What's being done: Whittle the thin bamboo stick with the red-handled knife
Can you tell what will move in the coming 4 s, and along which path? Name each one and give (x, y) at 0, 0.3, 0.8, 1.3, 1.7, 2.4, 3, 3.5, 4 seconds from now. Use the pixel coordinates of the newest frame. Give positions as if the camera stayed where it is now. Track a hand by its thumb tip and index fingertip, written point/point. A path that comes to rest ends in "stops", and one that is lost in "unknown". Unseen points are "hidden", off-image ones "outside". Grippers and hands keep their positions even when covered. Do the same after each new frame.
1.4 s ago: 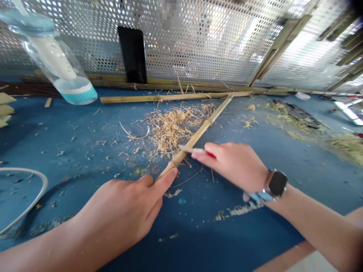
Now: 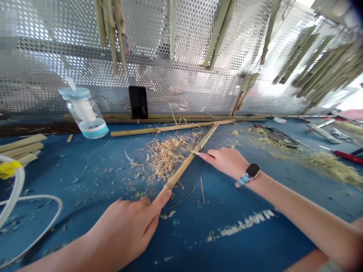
red-handled knife: (205, 155) (206, 151) (199, 163) (202, 164) (203, 162) (207, 153) (196, 172) (204, 160) (214, 151)
left hand: (151, 209)/(169, 192) (151, 211)/(169, 193) (152, 212)/(171, 193) (153, 215)/(170, 194) (153, 213)/(170, 193) (152, 214)/(169, 194) (152, 213)/(169, 194) (149, 215)/(169, 195) (137, 225)/(166, 200)
right hand: (200, 155)/(214, 166) (200, 154)/(214, 164) (197, 162)/(211, 170) (196, 164)/(212, 173) (198, 161)/(213, 170) (200, 156)/(217, 166) (190, 172)/(207, 179) (199, 161)/(215, 169) (206, 153)/(222, 164)

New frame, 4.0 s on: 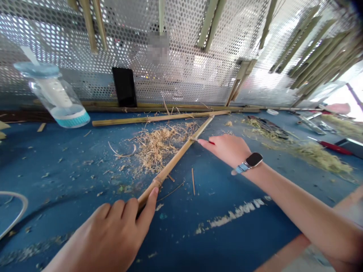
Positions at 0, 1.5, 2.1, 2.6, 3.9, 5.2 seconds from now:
red-handled knife: (205, 141) (193, 156) (189, 163) (190, 162) (198, 158) (198, 154)
left hand: (120, 222)/(153, 194) (140, 199)/(144, 185) (139, 198)/(142, 188) (138, 198)/(142, 189) (134, 209)/(142, 201) (132, 205)/(143, 193)
right hand: (197, 144)/(214, 155) (186, 158)/(204, 166) (183, 162)/(201, 168) (183, 162)/(201, 168) (193, 157)/(209, 165) (192, 155)/(209, 164)

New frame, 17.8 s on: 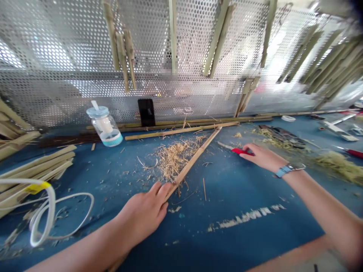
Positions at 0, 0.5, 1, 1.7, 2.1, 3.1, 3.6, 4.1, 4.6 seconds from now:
thin bamboo stick: (184, 165) (180, 166) (167, 161) (170, 169) stops
red-handled knife: (235, 150) (232, 144) (184, 169) (186, 174) (191, 160) (185, 171) (187, 169) (194, 160) (191, 158)
right hand: (238, 153)/(240, 151) (235, 146)/(233, 146) (187, 172)/(181, 167) (185, 182)/(191, 180) (190, 171)/(197, 172) (186, 175)/(195, 175) (187, 173)/(197, 174) (192, 165)/(202, 168) (190, 165)/(199, 166)

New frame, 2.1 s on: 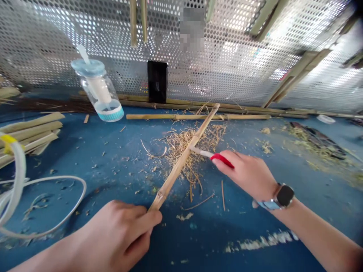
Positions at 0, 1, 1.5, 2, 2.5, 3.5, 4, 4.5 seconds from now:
red-handled knife: (213, 156) (202, 169) (204, 167) (214, 156) (211, 153) (221, 148) (208, 158) (217, 147)
left hand: (146, 226)/(156, 232) (149, 222)/(164, 222) (151, 221)/(170, 214) stops
right hand: (210, 172)/(215, 171) (204, 176)/(212, 174) (205, 173)/(213, 172) (211, 163)/(220, 166) (208, 161)/(217, 163) (212, 161)/(222, 163) (209, 161)/(221, 163) (209, 156)/(221, 158)

